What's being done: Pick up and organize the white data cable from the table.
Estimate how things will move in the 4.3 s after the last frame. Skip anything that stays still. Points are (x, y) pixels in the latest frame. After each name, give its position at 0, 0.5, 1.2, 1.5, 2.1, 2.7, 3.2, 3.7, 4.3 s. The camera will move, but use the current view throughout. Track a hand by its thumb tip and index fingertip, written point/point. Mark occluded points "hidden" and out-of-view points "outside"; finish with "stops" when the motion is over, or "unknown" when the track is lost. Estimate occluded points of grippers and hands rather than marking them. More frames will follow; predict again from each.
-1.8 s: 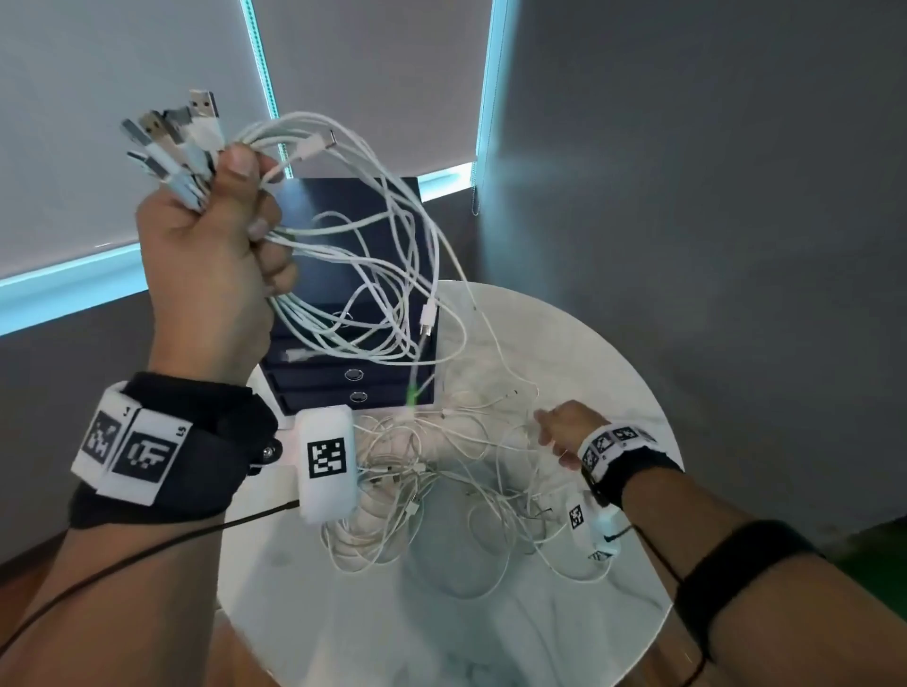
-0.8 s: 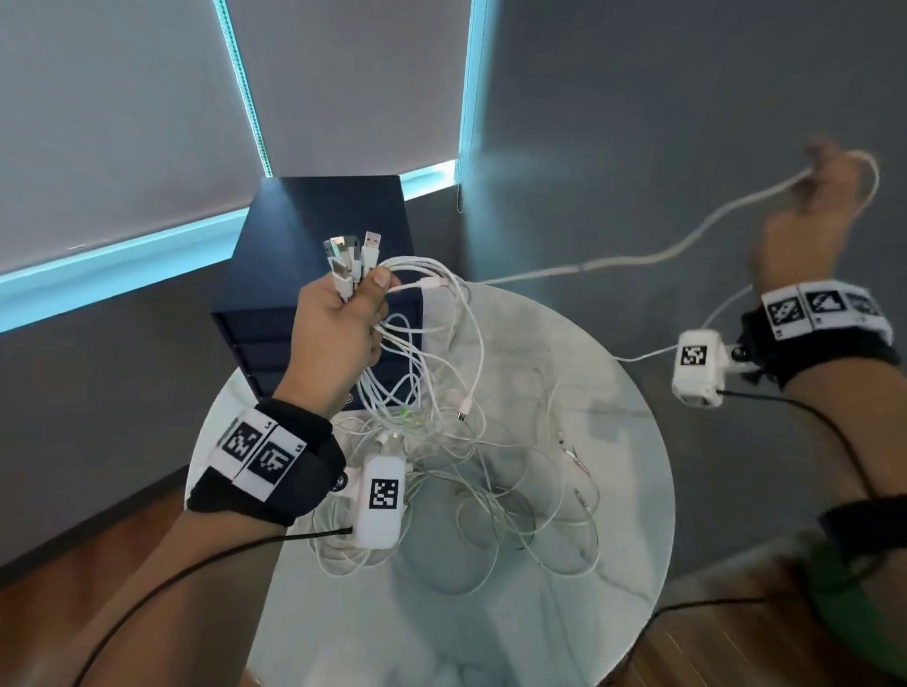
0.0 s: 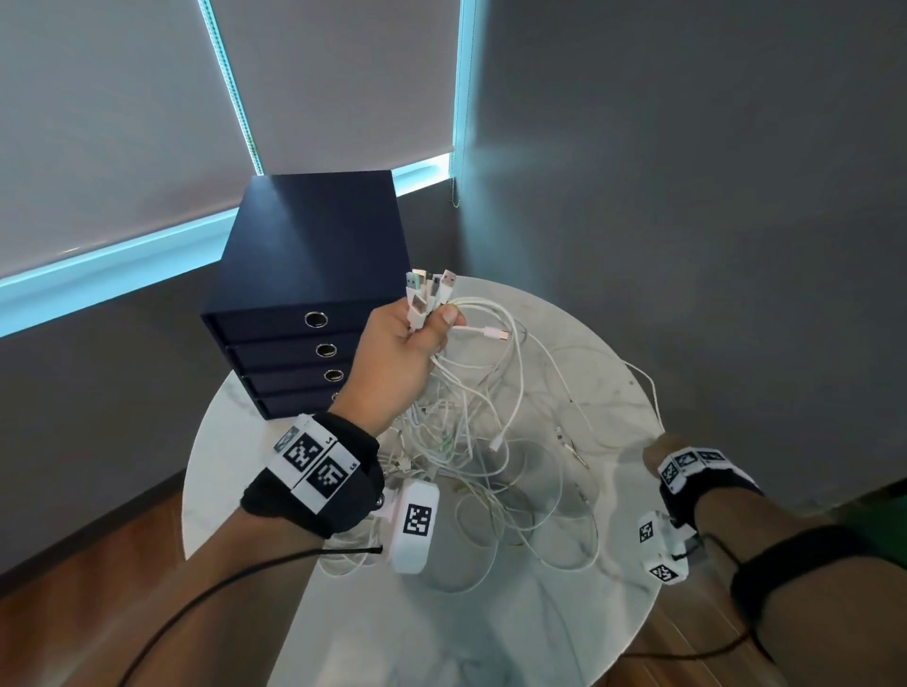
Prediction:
bundle of white data cables: (461, 361) (472, 392) (448, 394) (454, 424) (418, 416) (464, 492) (426, 512) (391, 511) (397, 465)
left hand: (441, 305)/(456, 321) (479, 344)/(480, 364) (327, 265)/(346, 301) (381, 291)/(395, 327) (289, 322)/(299, 348) (362, 379)/(349, 407) (370, 413)/(349, 432) (347, 431)/(341, 442) (368, 389)/(389, 399)
right hand: (644, 461)/(649, 435) (480, 350)/(468, 362) (716, 389)/(731, 413) (613, 425)/(605, 391) (538, 462)/(561, 480) (639, 499)/(655, 502) (482, 402)/(487, 411) (446, 419)/(448, 425) (381, 409)/(388, 414)

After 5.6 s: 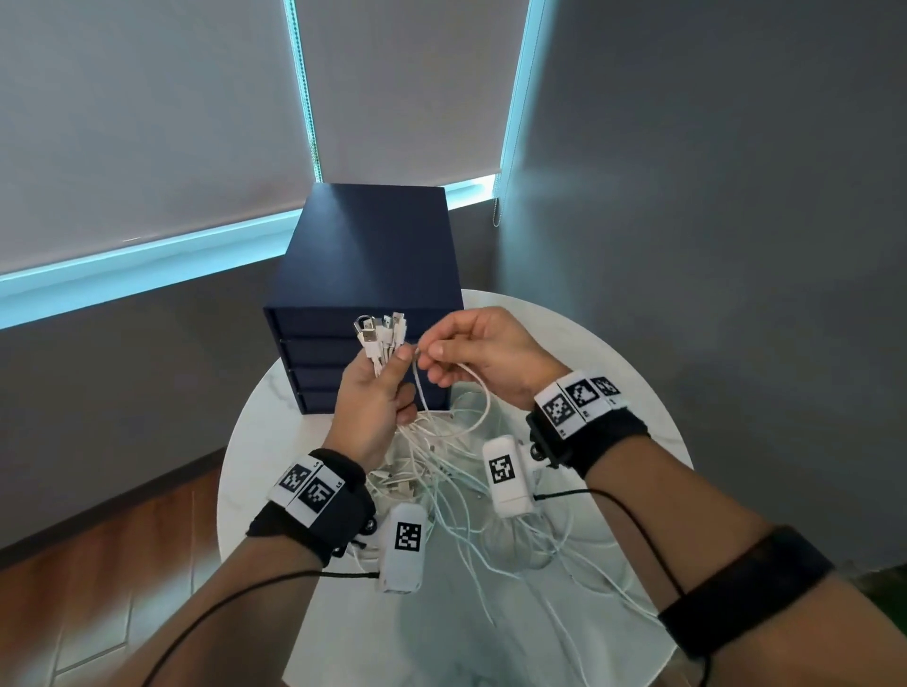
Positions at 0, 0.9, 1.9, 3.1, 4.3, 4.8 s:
bundle of white data cables: (432, 453) (448, 471) (449, 470) (467, 471) (494, 455) (483, 505)
left hand: (405, 348)/(415, 356) (427, 380)/(426, 382) (430, 385)/(433, 392) (400, 337)/(407, 372) (382, 357)/(386, 384) (426, 396)/(416, 423)
right hand: (430, 350)/(424, 349) (464, 343)/(462, 368) (450, 331)/(454, 354) (625, 364)/(649, 374) (693, 433)/(712, 461) (629, 524)/(632, 504)

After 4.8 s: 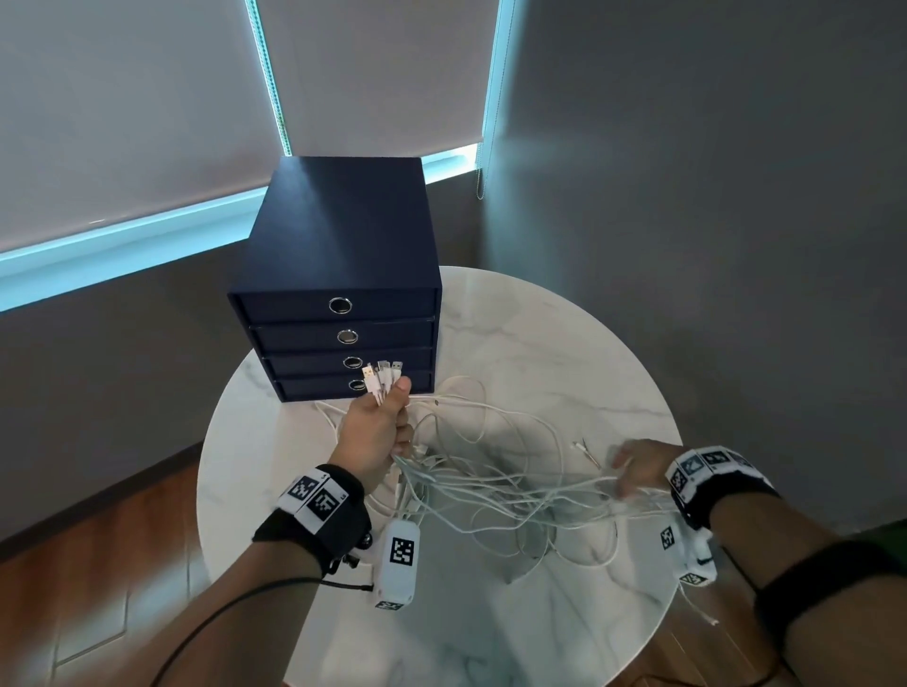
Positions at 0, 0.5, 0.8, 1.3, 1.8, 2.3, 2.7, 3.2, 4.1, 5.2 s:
bundle of white data cables: (468, 489) (460, 485) (459, 482) (447, 457) (431, 448) (443, 448) (437, 456) (413, 451) (426, 450) (425, 460)
left hand: (406, 380)/(395, 408) (406, 387)/(385, 409) (409, 385)/(395, 401) (421, 356)/(441, 376) (389, 373)/(396, 375) (335, 362)/(334, 362) (375, 350)/(385, 358) (365, 358)/(379, 364) (344, 349)/(356, 349) (351, 362)/(370, 370)
right hand: (617, 499)/(620, 479) (582, 464)/(587, 476) (566, 451)/(581, 462) (449, 331)/(452, 333) (415, 396)/(424, 389) (655, 291)/(660, 293) (548, 346)/(567, 328) (386, 392)/(395, 407) (589, 514)/(591, 513) (480, 429)/(480, 436)

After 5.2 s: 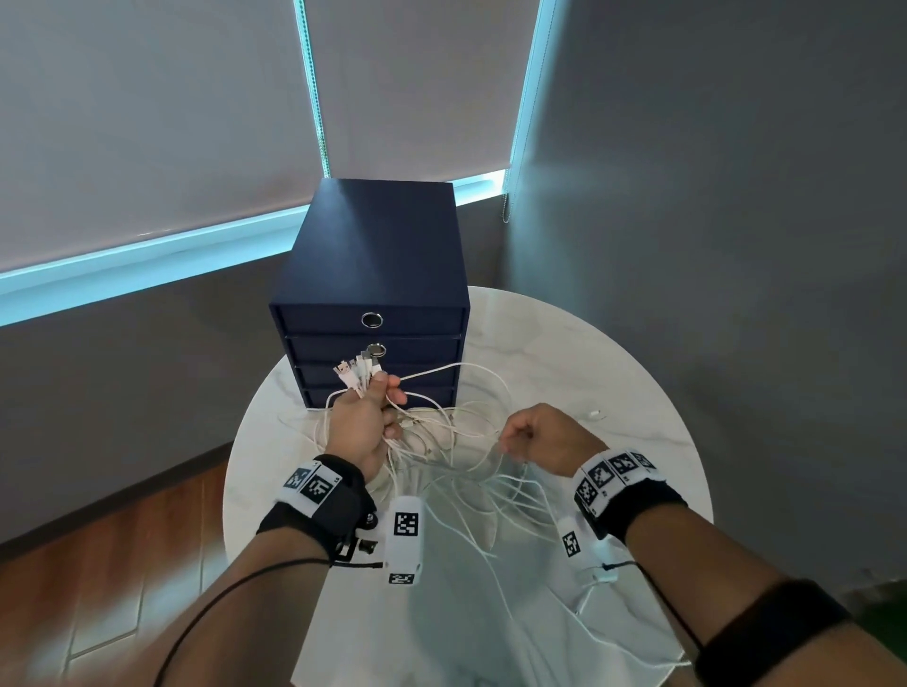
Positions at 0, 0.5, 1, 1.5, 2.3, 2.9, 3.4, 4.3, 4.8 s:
bundle of white data cables: (446, 475) (451, 464) (438, 469) (427, 456) (480, 505) (441, 531) (452, 508) (461, 477) (471, 490)
left hand: (380, 375)/(398, 384) (425, 369)/(439, 392) (436, 386)/(440, 412) (393, 338)/(404, 360) (389, 406)/(387, 426) (411, 432)/(406, 452) (440, 409)/(446, 425) (392, 396)/(397, 396) (424, 389)/(437, 395)
right hand: (502, 448)/(501, 454) (446, 357)/(441, 360) (402, 344)/(405, 334) (392, 412)/(397, 397) (635, 515)/(654, 513) (511, 496)/(505, 486) (482, 438)/(488, 446) (497, 447)/(522, 458) (549, 445)/(544, 444)

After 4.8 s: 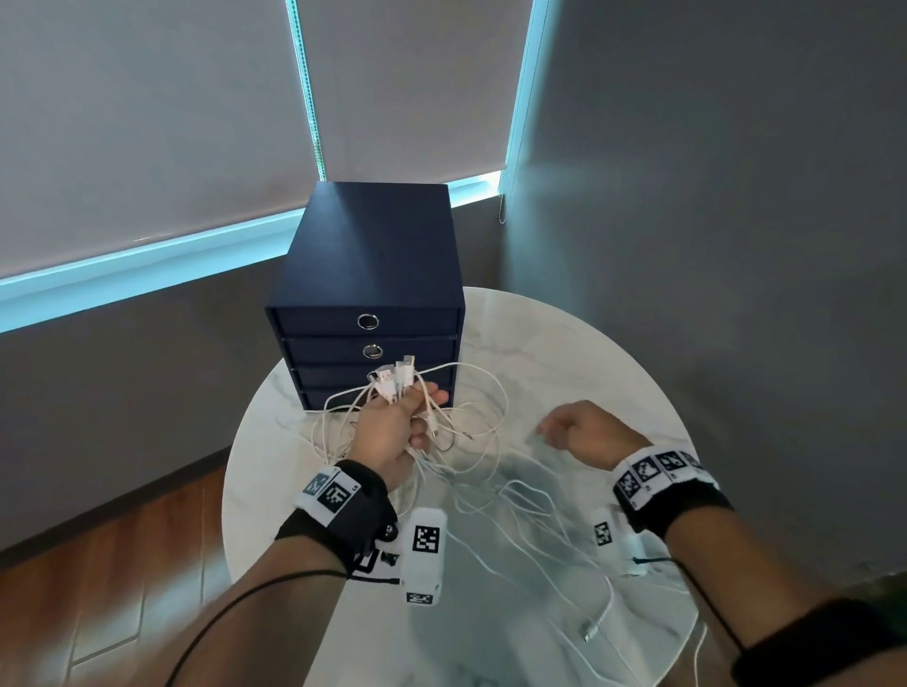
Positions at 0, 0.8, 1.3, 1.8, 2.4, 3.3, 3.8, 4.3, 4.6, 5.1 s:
bundle of white data cables: (468, 489) (448, 474) (455, 478) (448, 472) (447, 467) (436, 473) (437, 470) (435, 467) (432, 471) (418, 518)
left hand: (420, 389)/(432, 395) (373, 393)/(387, 387) (378, 381)/(379, 383) (426, 374)/(428, 379) (373, 371)/(383, 371) (424, 386)/(443, 399) (429, 390)/(448, 394) (428, 390)/(434, 402) (423, 400)/(436, 412) (385, 425)/(368, 444)
right hand: (546, 443)/(540, 442) (557, 369)/(556, 380) (679, 369)/(669, 368) (438, 404)/(443, 419) (534, 376)/(535, 397) (437, 364)/(432, 355) (452, 372)/(423, 365) (394, 360)/(394, 353) (393, 358)/(382, 356) (433, 408)/(430, 417)

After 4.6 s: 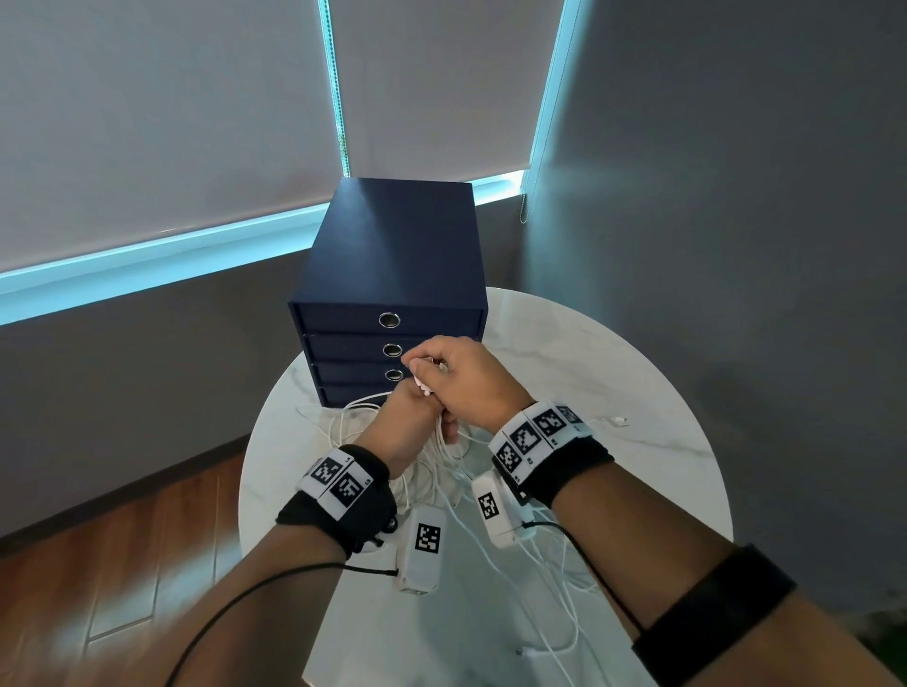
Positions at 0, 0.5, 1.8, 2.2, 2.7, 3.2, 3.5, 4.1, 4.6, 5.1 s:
bundle of white data cables: (451, 475) (434, 521) (458, 480) (465, 482) (452, 465) (449, 477) (459, 482) (475, 487) (468, 482) (479, 484)
left hand: (444, 403)/(456, 415) (404, 426)/(386, 444) (360, 404)/(382, 406) (373, 393)/(392, 396) (425, 378)/(443, 382) (386, 386)/(403, 389) (399, 393)/(418, 396) (462, 401)/(475, 411) (448, 413)/(465, 418) (453, 393)/(463, 414)
right hand: (416, 359)/(404, 356) (452, 410)/(448, 419) (603, 527)/(602, 533) (668, 508)/(680, 517) (440, 423)/(437, 426) (530, 511)/(535, 515) (585, 537)/(585, 541) (467, 432)/(466, 447) (476, 494)/(479, 505) (483, 444)/(484, 447)

